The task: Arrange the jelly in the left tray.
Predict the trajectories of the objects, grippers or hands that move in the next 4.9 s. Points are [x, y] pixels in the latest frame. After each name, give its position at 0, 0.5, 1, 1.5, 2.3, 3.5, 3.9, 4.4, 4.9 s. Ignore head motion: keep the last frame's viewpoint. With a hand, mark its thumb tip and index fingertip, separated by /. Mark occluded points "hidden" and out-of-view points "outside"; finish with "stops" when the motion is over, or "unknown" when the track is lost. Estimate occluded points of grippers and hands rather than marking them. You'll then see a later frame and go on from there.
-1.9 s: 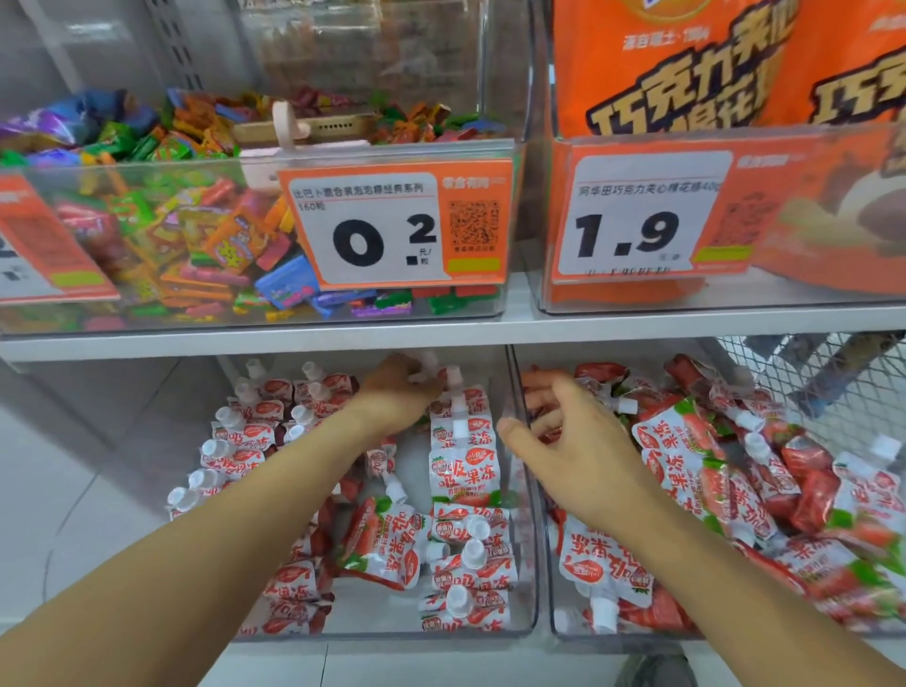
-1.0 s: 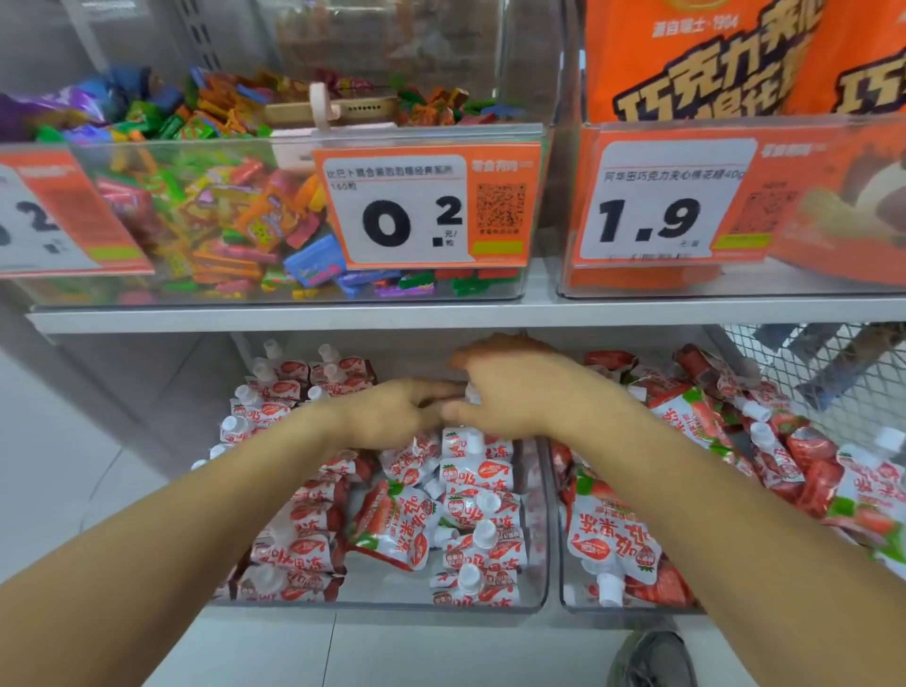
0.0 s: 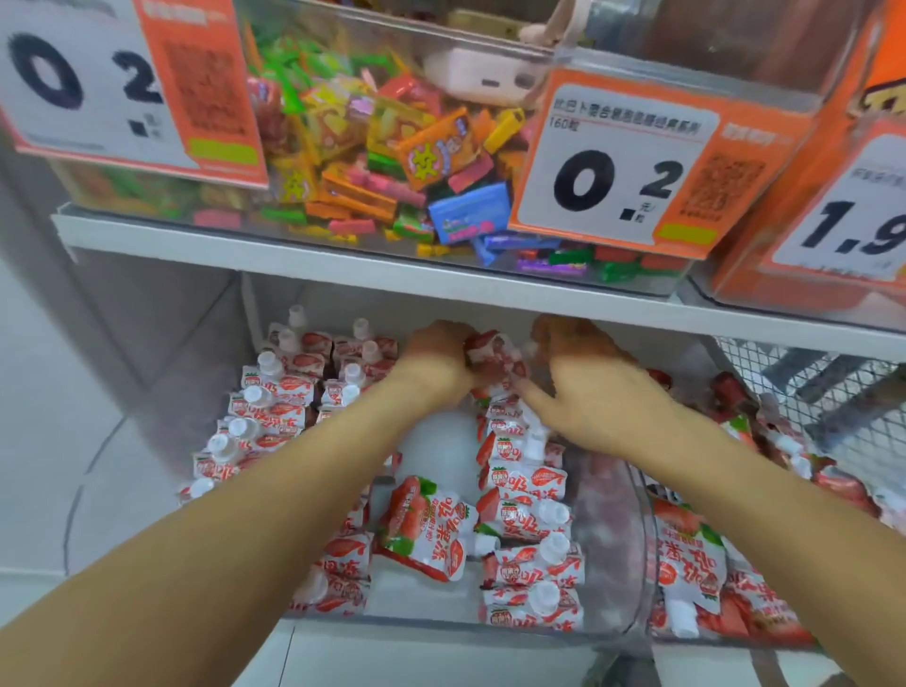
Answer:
red and white jelly pouch: [495, 361] [503, 372] [502, 383] [506, 386] stops
red and white jelly pouch: [428, 528] [428, 528] [428, 528] [425, 492] [509, 350] [512, 366] stops
red and white jelly pouch: [521, 516] [521, 516] [521, 516] [521, 516] [521, 516] [492, 508] [503, 517] [523, 526] [538, 531]
left hand: [508, 372]/[482, 344] [531, 418]/[506, 413] [490, 490]/[465, 446] [429, 494]/[440, 454] [538, 388]/[517, 377] [487, 524]/[469, 505] [484, 524]/[465, 511] unknown
right hand: [514, 375]/[527, 336] [541, 355]/[529, 343] [527, 376]/[504, 371] [495, 400]/[525, 390] [538, 319]/[539, 322] [555, 533]/[539, 480] [547, 507]/[512, 500] [561, 501]/[541, 519] [546, 486]/[520, 480]

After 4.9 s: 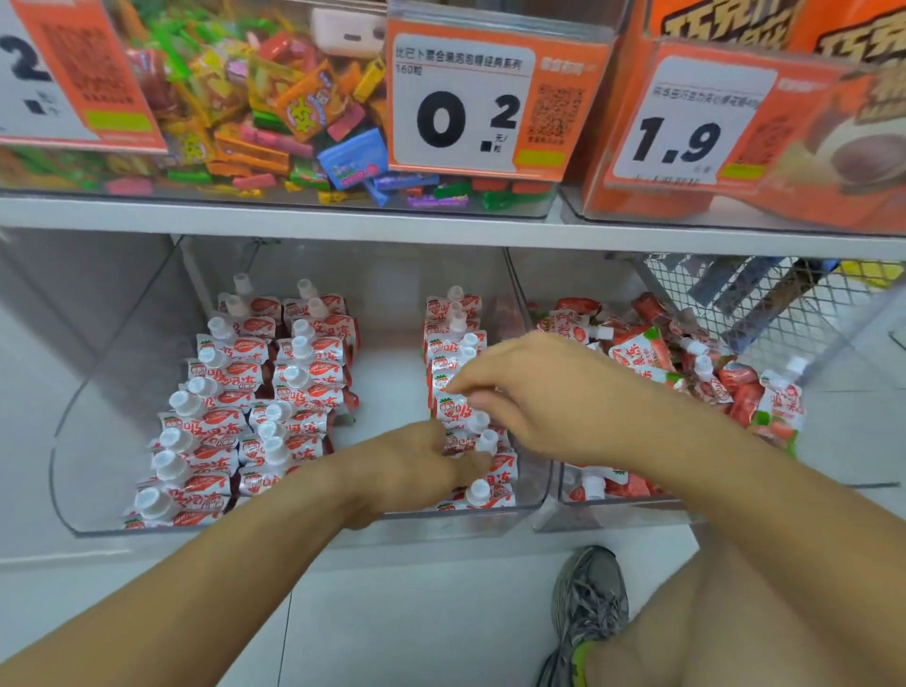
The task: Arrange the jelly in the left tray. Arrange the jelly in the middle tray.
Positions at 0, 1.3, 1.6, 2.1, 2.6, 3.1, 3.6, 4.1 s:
red and white jelly pouch: hidden [667, 384] [735, 362] [751, 367] hidden hidden hidden hidden
red and white jelly pouch: hidden [721, 458] [721, 458] [700, 450] [750, 346] hidden hidden hidden
red and white jelly pouch: hidden [651, 485] [666, 481] [665, 468] [680, 396] [683, 371] [750, 327] [801, 323]
red and white jelly pouch: hidden hidden hidden hidden hidden hidden [614, 366] [647, 389]
left hand: [504, 448]/[489, 465] [659, 429]/[630, 376] [650, 485]/[639, 462] [651, 468]/[648, 455] [658, 368]/[657, 373] [661, 341]/[641, 329] [596, 382]/[608, 352] [672, 363]/[678, 358]
right hand: [470, 397]/[452, 397] [672, 410]/[674, 363] [734, 372]/[742, 322] [666, 455]/[698, 440] [752, 319]/[760, 308] [658, 377]/[655, 322] [719, 333]/[743, 311] [688, 436]/[686, 404]

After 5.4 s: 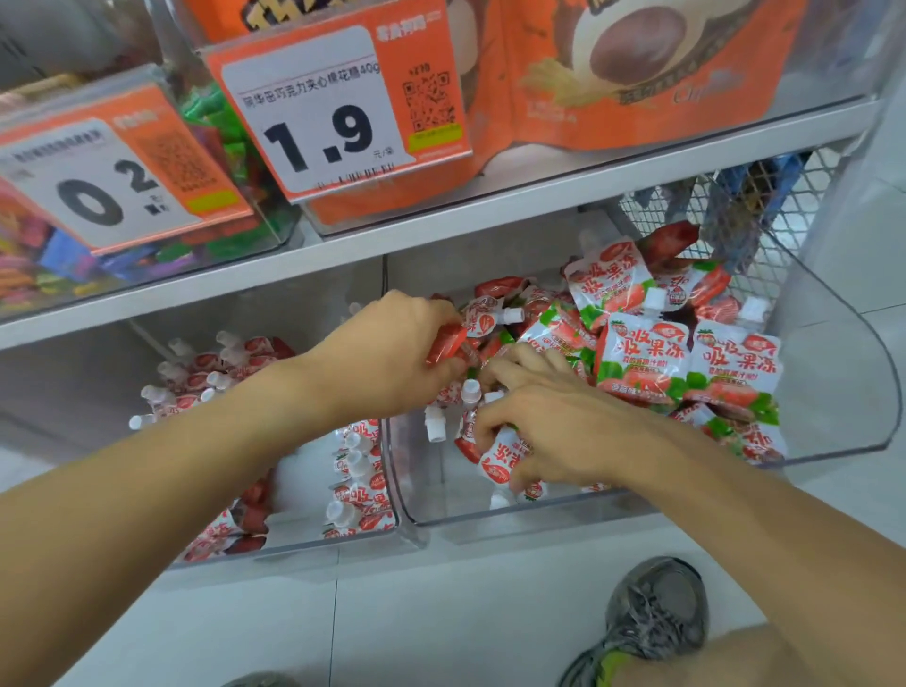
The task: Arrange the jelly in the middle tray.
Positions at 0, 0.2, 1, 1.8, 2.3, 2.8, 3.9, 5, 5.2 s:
red and white jelly pouch: [450, 344] [462, 355] [465, 406] [454, 410] [462, 398] [460, 424] [447, 438] stops
red and white jelly pouch: [505, 456] [503, 450] [509, 491] [473, 499] stops
red and white jelly pouch: [481, 317] [481, 317] [481, 317] [481, 317] [481, 317] [481, 317] [455, 320] [458, 412] [458, 412]
red and white jelly pouch: hidden hidden [428, 326] [428, 326] [428, 326] [428, 326] [428, 326] [456, 337] [454, 294]
left hand: [472, 356]/[460, 333] [473, 368]/[455, 333] [499, 519]/[479, 501] [462, 535]/[449, 470] [463, 515]/[427, 433] [479, 510]/[379, 389] [473, 515]/[384, 394] [476, 514]/[386, 397] [475, 512]/[388, 400]
right hand: [495, 488]/[478, 450] [508, 443]/[524, 439] [523, 455]/[506, 455] [453, 425]/[466, 396] [461, 403]/[447, 363] [460, 441]/[456, 410] [455, 307]/[472, 307] [450, 343]/[429, 319] [443, 297]/[461, 280]

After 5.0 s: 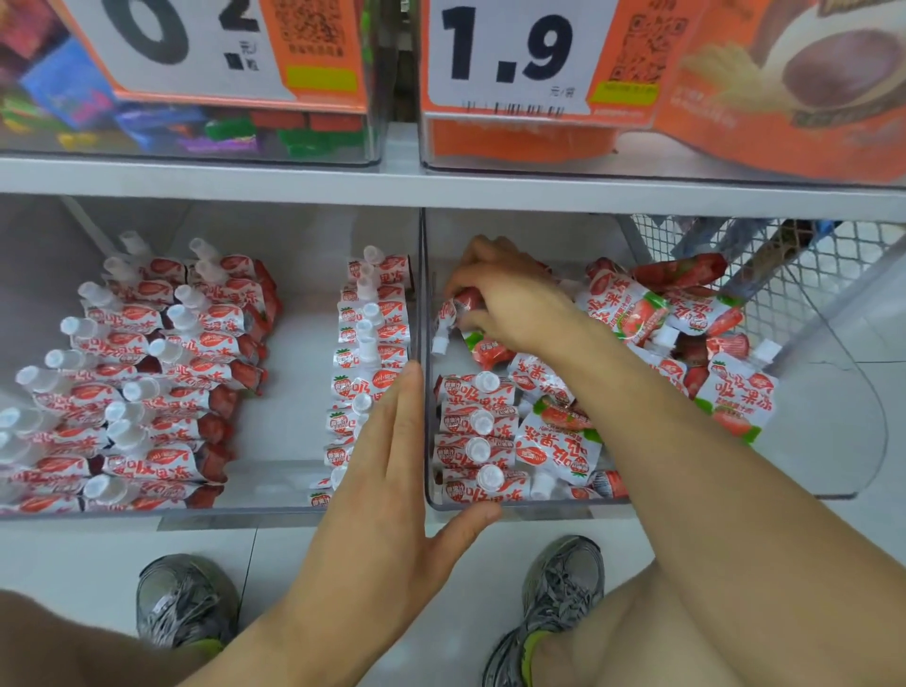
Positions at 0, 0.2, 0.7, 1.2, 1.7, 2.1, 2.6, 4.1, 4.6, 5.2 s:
red and white jelly pouch: [459, 309] [470, 264] [472, 369] stops
red and white jelly pouch: [490, 350] [490, 350] [489, 330] hidden hidden hidden hidden [471, 340] stops
red and white jelly pouch: [520, 273] [520, 273] [520, 273] [520, 273] [520, 273] [520, 273] [520, 273] [474, 264] hidden hidden
right hand: [464, 316]/[447, 285] [480, 268]/[500, 254] [528, 321]/[482, 306] unknown

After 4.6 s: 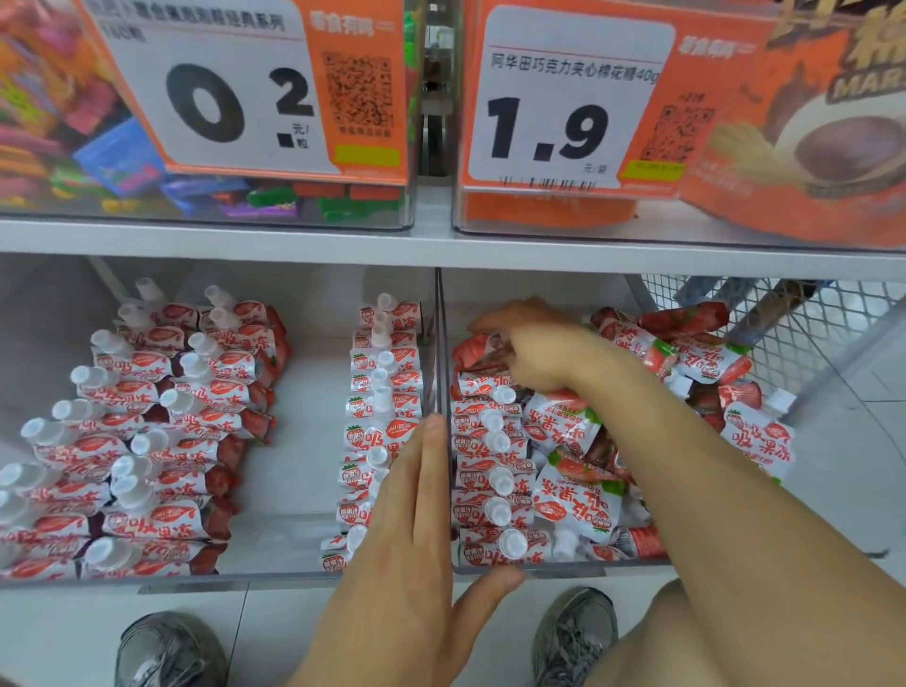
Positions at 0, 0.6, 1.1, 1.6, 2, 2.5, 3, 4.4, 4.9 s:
red and white jelly pouch: hidden hidden [492, 339] [492, 339] [492, 339] [492, 339] [492, 339] [490, 351] [491, 369]
red and white jelly pouch: [578, 497] [578, 497] [578, 497] [555, 484] [600, 441] [543, 433] [588, 438] [655, 394] [565, 303]
red and white jelly pouch: hidden hidden [672, 451] [666, 449] [662, 447] [658, 446] [664, 445] [680, 392] [575, 303]

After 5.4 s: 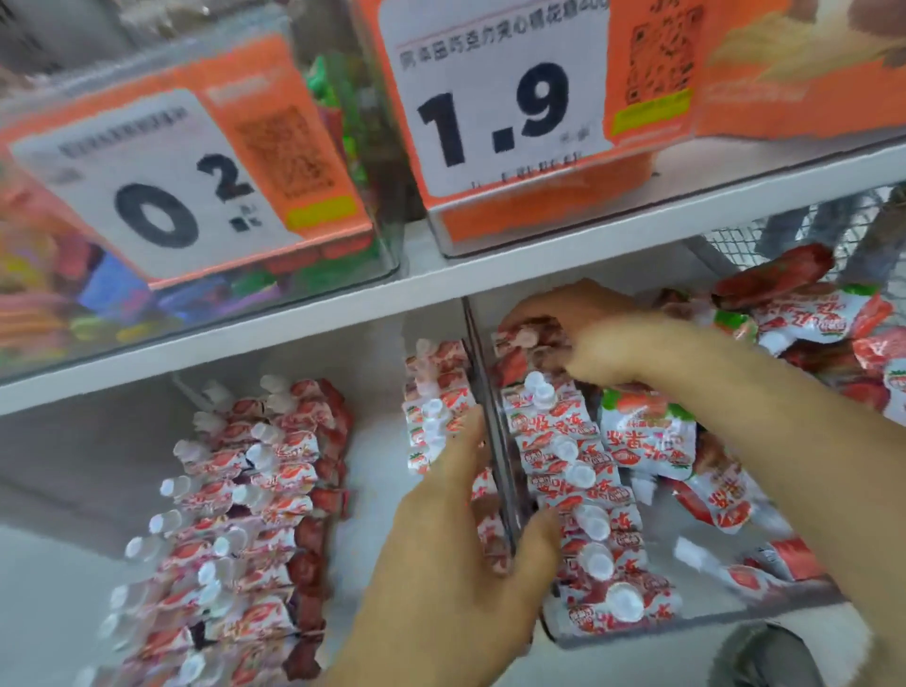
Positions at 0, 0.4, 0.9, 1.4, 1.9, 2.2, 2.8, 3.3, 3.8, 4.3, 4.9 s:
red and white jelly pouch: [648, 432] [648, 432] [648, 432] [648, 432] [648, 432] [648, 432] [648, 432] [639, 432] [718, 398] [673, 407] [753, 490]
red and white jelly pouch: [772, 567] [772, 567] [772, 567] [772, 567] [772, 567] [772, 567] [772, 567] [772, 567] [772, 567] [775, 533] [750, 582]
left hand: [560, 519]/[550, 415] [571, 527]/[511, 385] [568, 517]/[525, 404] [552, 507]/[528, 429] [564, 506]/[524, 412] [563, 512]/[527, 411] [563, 504]/[529, 413] [570, 453]/[487, 344] [769, 395]/[718, 404] [754, 412]/[686, 382] [767, 486]/[710, 502]
right hand: [545, 358]/[497, 329] [513, 366]/[496, 343] [523, 340]/[552, 330] [528, 354]/[564, 345] [548, 316]/[569, 339] [537, 336]/[544, 333] [546, 362]/[540, 334] [633, 458]/[614, 383] [848, 311]/[735, 394] [765, 491]/[751, 507] [824, 567]/[796, 572]

